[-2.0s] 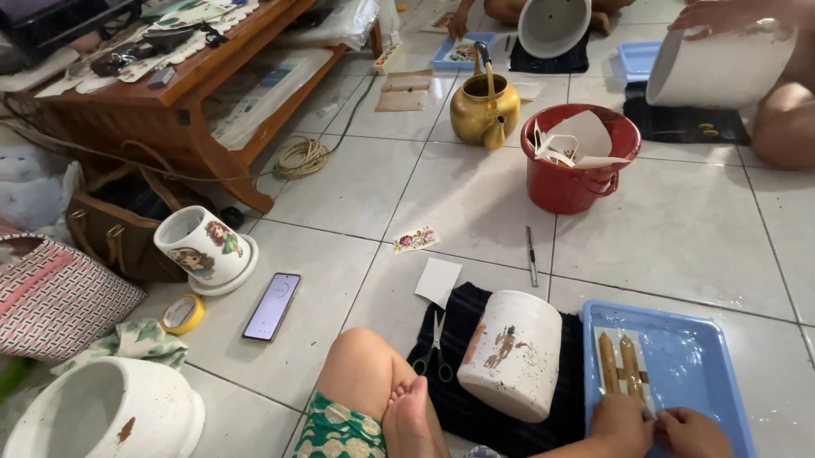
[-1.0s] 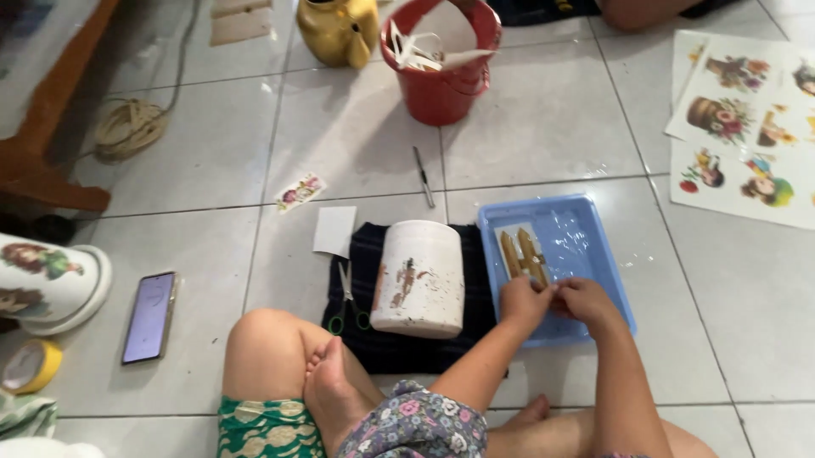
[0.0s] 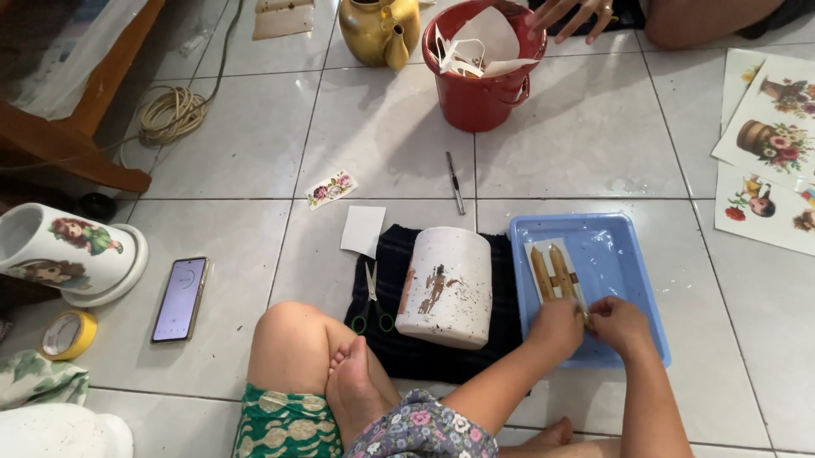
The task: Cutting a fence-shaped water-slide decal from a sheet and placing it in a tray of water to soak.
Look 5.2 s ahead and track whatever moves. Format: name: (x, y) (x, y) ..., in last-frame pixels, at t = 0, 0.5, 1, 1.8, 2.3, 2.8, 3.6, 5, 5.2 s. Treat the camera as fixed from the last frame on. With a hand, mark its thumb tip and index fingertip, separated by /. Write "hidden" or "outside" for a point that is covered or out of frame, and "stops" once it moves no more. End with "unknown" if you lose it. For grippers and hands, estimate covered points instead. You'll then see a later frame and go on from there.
left hand: (576, 315)/(572, 321) (564, 334)/(566, 327) (566, 335)/(570, 322) (577, 326)/(573, 318) (580, 327)/(572, 331) (577, 327)/(573, 333) (573, 338)/(569, 325) stops
right hand: (591, 319)/(591, 313) (595, 315)/(591, 310) (599, 307)/(595, 302) (597, 302)/(599, 304) (598, 311)/(594, 310) (583, 317)/(584, 318) (587, 317)/(587, 318) (578, 326)/(584, 325) (577, 325)/(583, 325)

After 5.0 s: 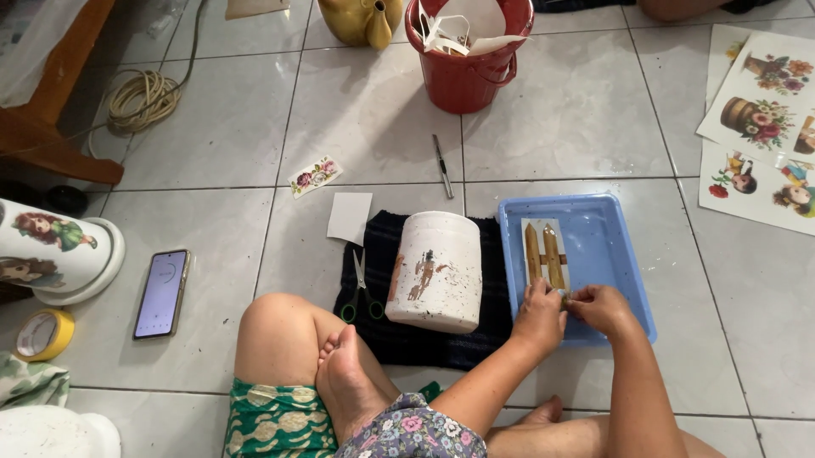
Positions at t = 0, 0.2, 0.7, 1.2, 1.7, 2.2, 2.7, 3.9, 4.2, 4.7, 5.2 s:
left hand: (561, 315)/(555, 304) (562, 314)/(556, 303) (560, 313)/(561, 300) (562, 306)/(564, 300) (562, 304)/(564, 297) (574, 295)/(567, 296) (564, 296)/(563, 297) (563, 295)/(561, 298) (564, 293)/(560, 300) (564, 304)/(560, 301) (558, 309)/(560, 310)
right hand: (568, 305)/(574, 305) (567, 305)/(573, 304) (583, 289)/(582, 289) (570, 296)/(578, 293) (577, 289)/(586, 281) (580, 279)/(580, 283) (571, 286)/(571, 286) (579, 283)/(573, 289) (571, 284)/(570, 292) (579, 287)/(579, 286) (581, 290)/(588, 291)

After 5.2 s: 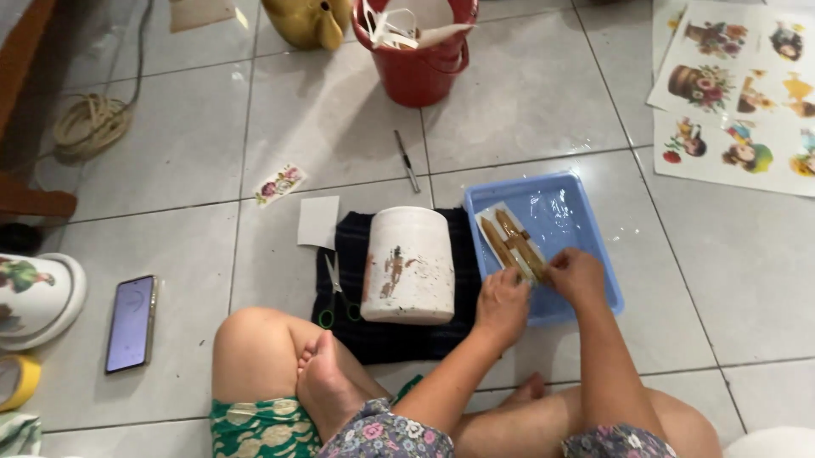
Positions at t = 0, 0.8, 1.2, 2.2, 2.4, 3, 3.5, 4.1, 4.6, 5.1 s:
left hand: (524, 290)/(526, 291) (528, 289)/(530, 286) (525, 288)/(527, 285) (526, 292)/(538, 272) (533, 287)/(540, 264) (539, 286)/(541, 259) stops

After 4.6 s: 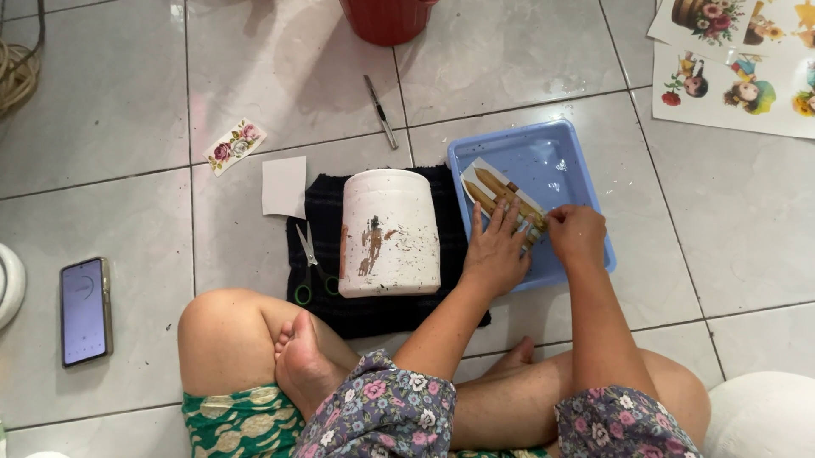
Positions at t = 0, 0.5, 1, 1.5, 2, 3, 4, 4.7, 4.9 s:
left hand: (531, 250)/(532, 218) (531, 251)/(531, 215) (531, 252)/(522, 219) (526, 251)/(523, 218) (519, 251)/(519, 215) (518, 249)/(518, 211) (531, 227)/(514, 227) (509, 226)/(504, 231) (505, 236)/(505, 234)
right hand: (550, 221)/(551, 220) (544, 221)/(546, 223) (551, 218)/(553, 220) (551, 221)/(550, 217) (537, 233)/(532, 223) (527, 227)/(533, 223) (530, 232)/(525, 221) (528, 229)/(527, 220) (515, 232)/(519, 225)

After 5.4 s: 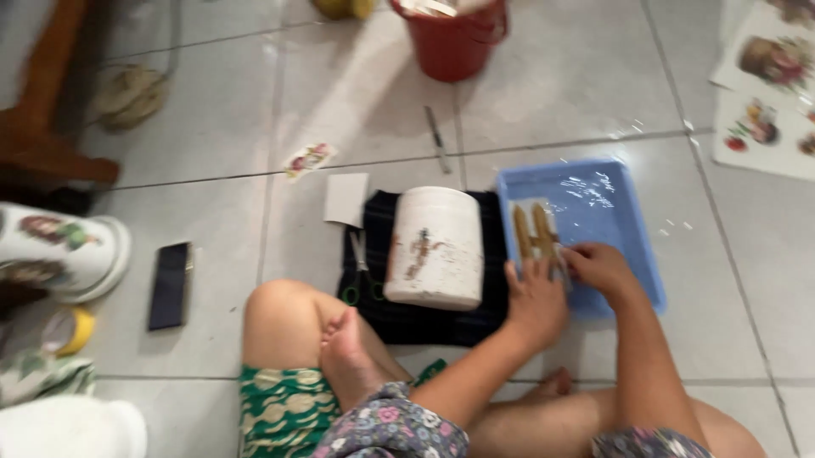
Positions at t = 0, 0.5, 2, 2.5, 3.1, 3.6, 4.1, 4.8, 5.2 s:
fence-shaped water-slide decal: (536, 238) (544, 252) (550, 260) (550, 252) stops
left hand: (561, 292)/(558, 290) (575, 328)/(570, 290) (571, 335)/(561, 305) (565, 327)/(561, 302) stops
right hand: (559, 252)/(562, 257) (559, 258)/(570, 262) (579, 255)/(587, 236) (559, 235)/(564, 215) (561, 230)/(566, 219) (564, 219)/(570, 219) (563, 217)/(566, 219) (574, 213)/(570, 212) (563, 220)/(571, 223)

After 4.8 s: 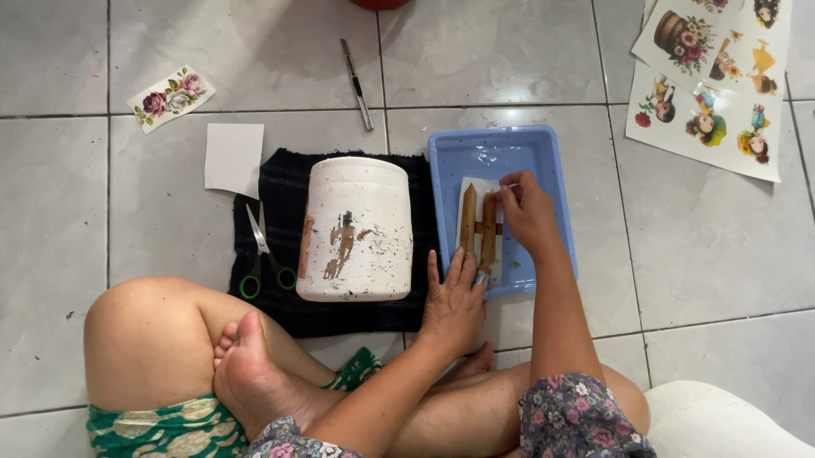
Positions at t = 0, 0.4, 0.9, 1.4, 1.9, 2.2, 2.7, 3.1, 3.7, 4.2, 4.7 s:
left hand: (483, 305)/(483, 273) (488, 303)/(478, 266) (496, 305)/(482, 263) (492, 302)/(479, 271) (482, 301)/(478, 267) (479, 300)/(478, 263) stops
right hand: (504, 189)/(500, 187) (490, 193)/(497, 196) (512, 197)/(510, 200) (507, 191)/(513, 197) (505, 199)/(514, 211) (507, 195)/(515, 204) (511, 193)/(514, 195) (508, 191)/(510, 192) (502, 188)/(510, 200) (497, 192)/(501, 192) (500, 194)/(503, 191)

